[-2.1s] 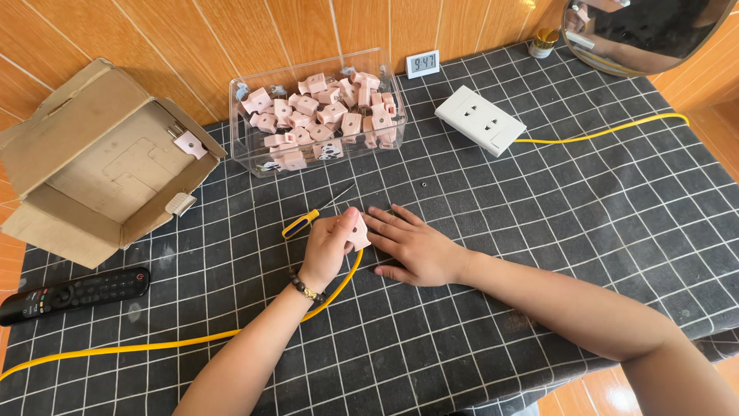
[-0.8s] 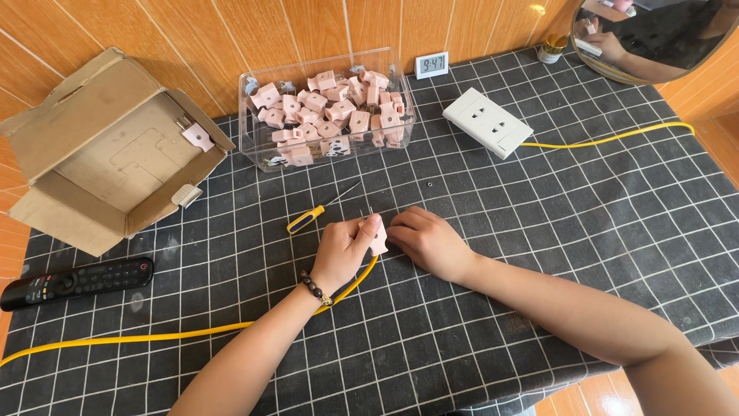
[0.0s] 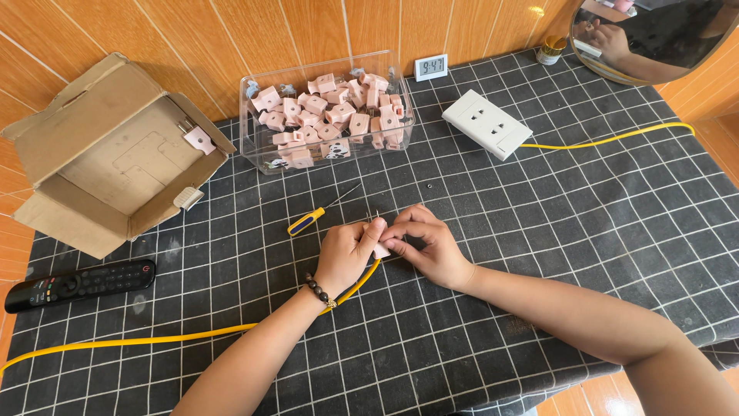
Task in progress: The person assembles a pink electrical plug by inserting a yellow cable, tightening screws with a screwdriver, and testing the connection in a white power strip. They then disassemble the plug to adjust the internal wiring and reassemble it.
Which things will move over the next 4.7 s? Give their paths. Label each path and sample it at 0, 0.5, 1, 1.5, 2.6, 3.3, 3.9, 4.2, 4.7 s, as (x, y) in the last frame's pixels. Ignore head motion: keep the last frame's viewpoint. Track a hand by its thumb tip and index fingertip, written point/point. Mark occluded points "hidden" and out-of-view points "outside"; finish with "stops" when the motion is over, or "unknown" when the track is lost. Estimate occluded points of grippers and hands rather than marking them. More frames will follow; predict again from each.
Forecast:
right hand: (387, 241)/(384, 237) (386, 241)/(384, 214) (385, 242)/(382, 210) (383, 248)/(381, 212) (382, 247)/(393, 212) (384, 243)/(392, 220) (386, 247)/(389, 215) stops

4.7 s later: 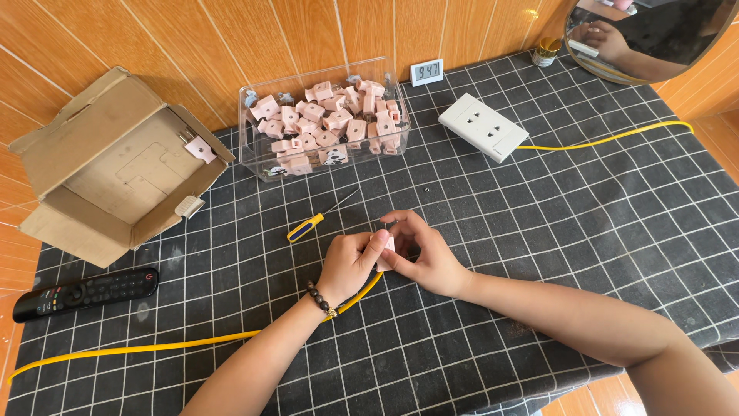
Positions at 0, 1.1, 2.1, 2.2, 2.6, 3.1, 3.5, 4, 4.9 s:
pink plug with yellow cable: (386, 251) (379, 249) (383, 257) (383, 257) (377, 253) (390, 259) (394, 244) (427, 176) (416, 189)
yellow and blue screwdriver: (318, 218) (318, 218) (318, 218) (318, 218) (318, 218) (318, 218) (318, 218) (326, 206) (369, 219)
left hand: (382, 230)/(380, 264) (376, 228)/(372, 262) (381, 235)/(375, 267) (381, 234)/(374, 266) (376, 227)/(373, 262) (389, 243)/(375, 276) (353, 217)/(342, 224) (315, 206)/(324, 200) (366, 233)/(378, 222)
right hand: (383, 253)/(383, 219) (415, 221)/(407, 207) (382, 250)/(381, 254) (383, 251)/(382, 258) (389, 251)/(375, 248) (379, 279)/(389, 266) (382, 257)/(388, 249) (421, 183)/(422, 180) (404, 201)/(412, 194)

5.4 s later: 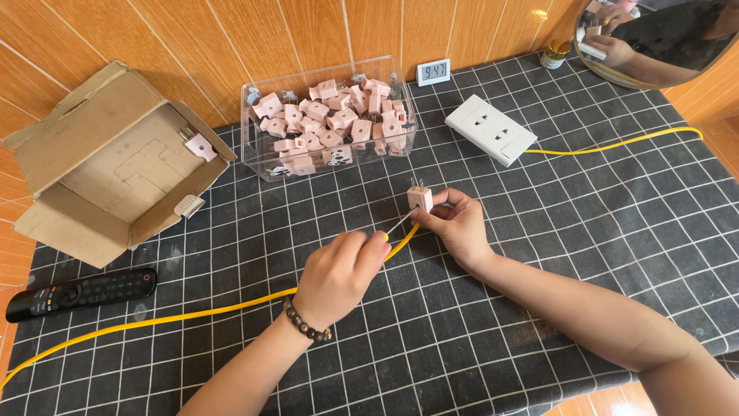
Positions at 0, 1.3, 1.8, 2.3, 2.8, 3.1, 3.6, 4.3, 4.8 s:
yellow and blue screwdriver: (383, 236) (386, 235) (381, 235) (377, 237) (388, 240) (381, 240) (389, 239) (362, 214) (335, 212)
left hand: (382, 246)/(385, 237) (389, 248)/(397, 242) (388, 247)/(378, 222) (380, 249)/(389, 230) (383, 254)/(410, 247) (377, 256)/(396, 238) (388, 259)/(413, 253) (356, 222)/(362, 214) (348, 220)/(354, 209)
right hand: (410, 214)/(422, 206) (409, 217)/(419, 208) (410, 213)/(420, 206) (409, 218)/(418, 210) (409, 216)/(418, 208) (408, 216)/(417, 206) (409, 214)/(418, 205) (410, 209)/(415, 202) (425, 197)/(408, 189)

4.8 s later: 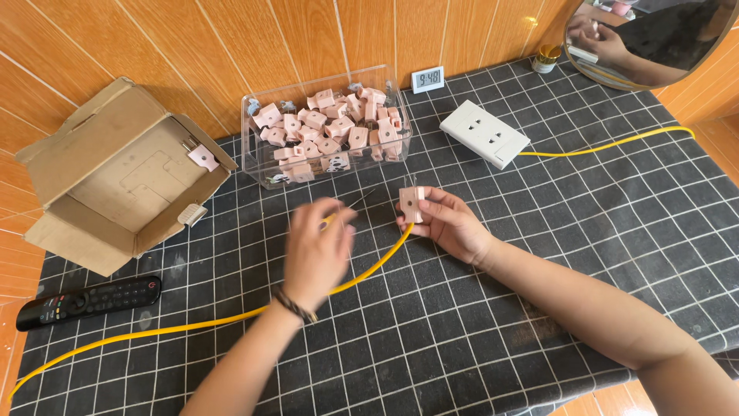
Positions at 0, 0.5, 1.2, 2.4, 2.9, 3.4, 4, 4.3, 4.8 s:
pink plug with yellow cable: (411, 205) (416, 239) (412, 271) (381, 241) stops
white power strip: (484, 134) (484, 134) (477, 136) (398, 250) (399, 246) stops
left hand: (346, 225)/(351, 213) (403, 271)/(400, 247) (413, 288)/(419, 273) (388, 251)/(388, 225) (387, 273)/(378, 212) (387, 275)/(381, 215) stops
right hand: (420, 201)/(404, 193) (410, 254)/(397, 239) (470, 170)/(496, 125) (394, 280)/(392, 225) (414, 276)/(398, 216) (414, 276)/(403, 207) (412, 276)/(396, 220) (412, 275)/(397, 220) (415, 275)/(400, 213)

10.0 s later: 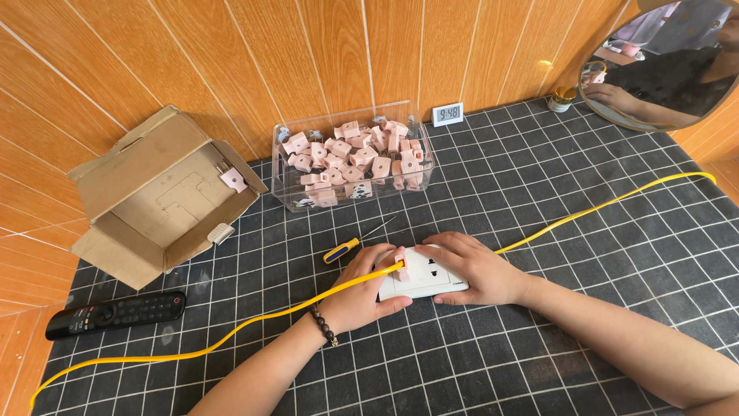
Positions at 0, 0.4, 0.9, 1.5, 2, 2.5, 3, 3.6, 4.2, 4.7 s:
pink plug with yellow cable: (401, 269) (401, 269) (401, 269) (401, 269) (403, 248) (432, 263) stops
white power strip: (423, 272) (423, 271) (423, 271) (423, 271) (421, 272) (439, 272) (423, 272) stops
left hand: (408, 300)/(404, 246) (408, 301)/(404, 244) (407, 299)/(401, 240) (409, 300)/(403, 245) (398, 247)/(402, 230) (431, 280)/(438, 246) (412, 297)/(407, 243) (413, 295)/(408, 238) (413, 296)/(413, 246) (413, 295)/(409, 236)
right hand: (431, 302)/(418, 248) (432, 302)/(418, 245) (433, 302)/(420, 244) (433, 302)/(419, 245) (435, 301)/(426, 231) (437, 301)/(428, 230) (436, 302)/(430, 228) (435, 300)/(429, 231) (433, 301)/(423, 243) (433, 302)/(423, 243)

